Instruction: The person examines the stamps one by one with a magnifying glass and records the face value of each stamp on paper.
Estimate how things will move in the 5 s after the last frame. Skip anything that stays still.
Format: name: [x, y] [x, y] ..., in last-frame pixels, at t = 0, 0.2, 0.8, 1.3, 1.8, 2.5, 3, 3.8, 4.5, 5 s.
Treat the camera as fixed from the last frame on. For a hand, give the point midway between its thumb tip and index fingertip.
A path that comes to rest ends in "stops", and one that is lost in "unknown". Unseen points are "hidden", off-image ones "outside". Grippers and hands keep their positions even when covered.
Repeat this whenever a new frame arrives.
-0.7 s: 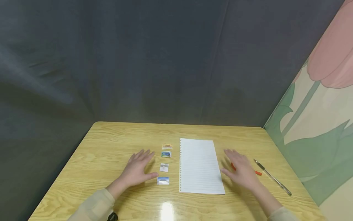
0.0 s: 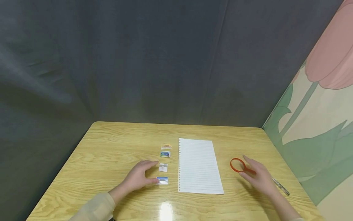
red magnifying glass: [243, 167] [243, 167] [243, 167] [243, 167] [243, 167] [243, 167] [241, 167] [231, 164] [201, 164] [185, 168]
left hand: [163, 172] [164, 175] [165, 178] stops
right hand: [245, 165] [248, 167] [249, 168] [249, 169] [249, 169] [249, 169] [248, 170] [239, 167] [210, 167] [194, 170]

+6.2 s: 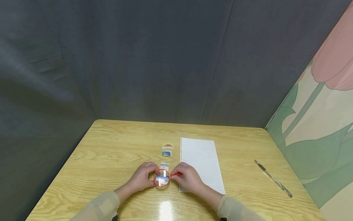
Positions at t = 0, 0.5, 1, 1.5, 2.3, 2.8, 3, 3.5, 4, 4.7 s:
red magnifying glass: [167, 177] [167, 177] [168, 176] [170, 175] [198, 167] [216, 167] [223, 166] [236, 165] [244, 168] [248, 169]
right hand: [175, 177] [175, 177] [176, 177] [178, 176] [207, 170] [225, 170] [231, 170] [243, 170] [252, 172] [256, 174]

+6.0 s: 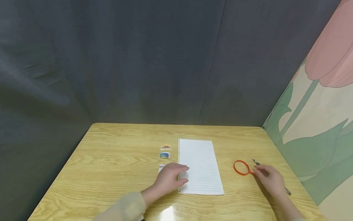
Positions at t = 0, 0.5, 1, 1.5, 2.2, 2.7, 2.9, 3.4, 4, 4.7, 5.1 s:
black and clear pen: [271, 177] [271, 177] [271, 177] [271, 177] [271, 177] [270, 175] [269, 174] [260, 167] [235, 161] [220, 150] [209, 145]
left hand: [192, 175] [198, 179] [198, 179] stops
right hand: [258, 169] [266, 163] [269, 163] [269, 165] [266, 165] [264, 165] [265, 163] [257, 153] [236, 150] [210, 145] [200, 144]

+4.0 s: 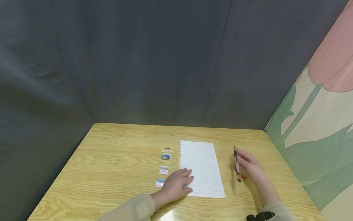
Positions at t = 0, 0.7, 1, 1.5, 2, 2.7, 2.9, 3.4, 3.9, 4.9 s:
black and clear pen: [237, 165] [222, 153] [210, 147] [203, 146] [201, 145] [200, 146] [199, 146] [199, 147] [199, 147] [202, 146]
right hand: [238, 153] [212, 147] [201, 146] [194, 147] [193, 147] [192, 147] [192, 147] [192, 148] [192, 151] [194, 148]

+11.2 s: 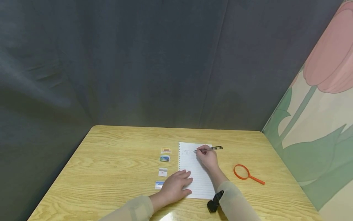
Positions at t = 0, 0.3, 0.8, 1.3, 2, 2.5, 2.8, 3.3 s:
black and clear pen: [208, 149] [206, 150] [206, 150] [207, 150] [207, 150] [211, 153] [212, 164] [216, 170]
right hand: [201, 151] [199, 152] [201, 151] [200, 152] [199, 153] [202, 152] [205, 156] [213, 157]

